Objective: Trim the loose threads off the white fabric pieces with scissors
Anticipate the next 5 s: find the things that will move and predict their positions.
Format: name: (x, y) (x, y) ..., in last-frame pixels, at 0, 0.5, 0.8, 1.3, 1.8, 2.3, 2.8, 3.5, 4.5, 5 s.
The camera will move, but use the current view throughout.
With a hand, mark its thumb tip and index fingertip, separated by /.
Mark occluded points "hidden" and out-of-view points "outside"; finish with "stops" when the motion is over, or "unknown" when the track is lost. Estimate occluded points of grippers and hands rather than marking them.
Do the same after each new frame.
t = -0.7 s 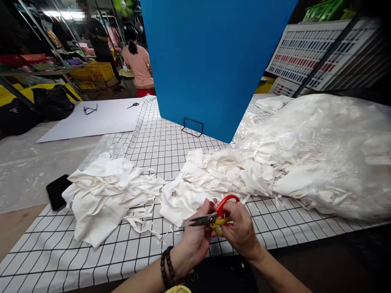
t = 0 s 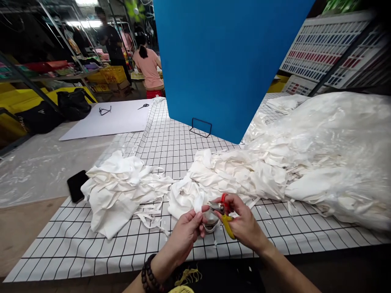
red and yellow scissors: (224, 212) (201, 203) (202, 205) (217, 213) (214, 215) (215, 216) (227, 211) (227, 175) (268, 56) (264, 109)
white fabric piece with straps: (186, 199) (181, 200) (179, 196) (181, 196) (180, 197) (180, 198) (180, 198) (202, 197) (208, 144) (207, 153)
left hand: (205, 212)/(208, 213) (189, 211)/(195, 217) (187, 207)/(194, 211) (195, 212)/(200, 217) (195, 214)/(200, 220) (194, 215)/(199, 223) (192, 219)/(199, 225) (198, 218)/(198, 214) (171, 168)/(175, 169) (162, 146)/(172, 151)
right hand: (216, 217)/(219, 210) (195, 204)/(200, 196) (194, 206)/(202, 199) (216, 223)/(223, 211) (211, 226)/(220, 214) (210, 226)/(221, 217) (215, 213)/(227, 207) (218, 182)/(226, 175) (232, 94)/(244, 89) (238, 127)/(243, 127)

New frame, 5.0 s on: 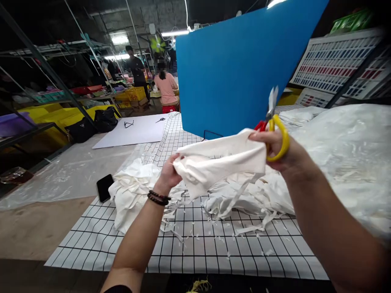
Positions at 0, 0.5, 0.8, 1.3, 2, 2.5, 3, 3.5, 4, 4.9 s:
red and yellow scissors: (271, 124) (256, 171) (240, 188) (222, 203) (228, 217) (229, 220) (229, 222) (229, 223) (231, 222) (256, 193)
white fabric piece with straps: (220, 161) (221, 189) (214, 192) (205, 191) (208, 197) (208, 198) (208, 199) (208, 199) (209, 201) (160, 186)
left hand: (180, 154)/(188, 159) (207, 209)/(202, 214) (206, 208)/(207, 216) (206, 208)/(211, 215) (210, 212)/(215, 219) (211, 213)/(215, 221) (210, 215)/(215, 222) (210, 217)/(215, 225) (208, 212)/(213, 221) (234, 216)/(231, 206)
right hand: (248, 139)/(252, 139) (242, 174)/(249, 175) (236, 194)/(244, 193) (213, 209)/(222, 202) (221, 230)/(232, 218) (225, 229)/(235, 222) (226, 230)/(237, 225) (223, 235)/(236, 226) (224, 232)/(237, 223) (249, 196)/(258, 196)

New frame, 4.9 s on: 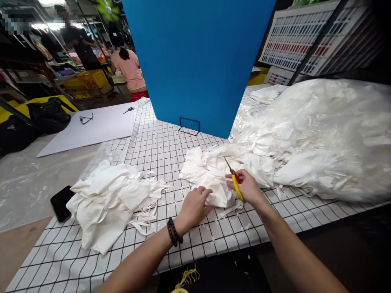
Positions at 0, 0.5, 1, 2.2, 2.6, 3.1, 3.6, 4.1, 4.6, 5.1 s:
red and yellow scissors: (234, 177) (240, 189) (241, 200) (220, 199) (219, 209) (216, 210) (218, 213) (218, 216) (210, 207) (202, 211)
white fabric piece with straps: (211, 187) (193, 191) (186, 194) (185, 201) (185, 197) (184, 196) (184, 197) (185, 198) (192, 213) (190, 222)
left hand: (214, 205)/(212, 194) (170, 173)/(168, 174) (215, 199)/(222, 201) (189, 206)/(194, 211) (198, 209)/(202, 211) (198, 211)/(202, 214) (198, 212)/(202, 218) (198, 215)/(202, 221) (198, 226)/(200, 238) (184, 202)/(187, 201)
right hand: (227, 181)/(235, 180) (230, 194)/(239, 190) (227, 207)/(234, 201) (212, 207)/(220, 196) (220, 223)/(225, 207) (216, 222)/(221, 208) (216, 223)/(224, 213) (214, 230)/(226, 218) (202, 219)/(213, 210) (199, 224)/(206, 210)

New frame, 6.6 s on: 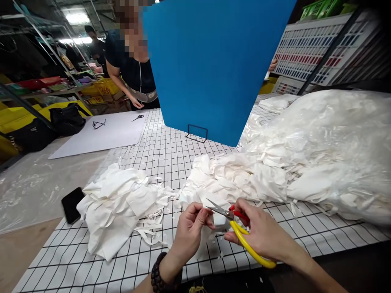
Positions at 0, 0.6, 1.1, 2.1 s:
red and yellow scissors: (233, 217) (226, 219) (228, 223) (228, 226)
left hand: (207, 209)/(210, 213) (209, 215)/(212, 218) (209, 218)/(213, 222) (208, 220)/(211, 227)
right hand: (227, 236)/(240, 221) (225, 234)/(232, 220) (226, 238)/(235, 226) (223, 239)/(237, 231)

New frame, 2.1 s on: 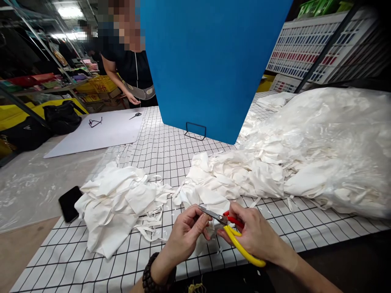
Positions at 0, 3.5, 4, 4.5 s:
red and yellow scissors: (227, 221) hidden hidden (238, 195)
white fabric piece with straps: (203, 202) (111, 216) (121, 163) (201, 177)

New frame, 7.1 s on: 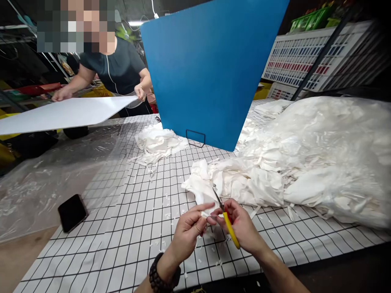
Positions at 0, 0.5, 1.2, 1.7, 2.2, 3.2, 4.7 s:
red and yellow scissors: (225, 213) (232, 221) (229, 224) (228, 227) (238, 222) (246, 166) (203, 206)
white fabric piece with straps: (202, 192) (204, 192) (204, 193) (204, 195) (205, 198) (210, 202) (181, 203)
left hand: (206, 217)/(214, 226) (213, 216)/(217, 228) (212, 219)/(218, 228) (211, 220)/(219, 230) (207, 221)/(213, 233) (195, 249)/(200, 262) (187, 213)/(194, 218)
right hand: (218, 219)/(225, 211) (228, 236)/(237, 222) (226, 237)/(236, 227) (227, 235)/(237, 229) (229, 225)/(241, 221) (235, 169)/(241, 168) (193, 218)/(203, 207)

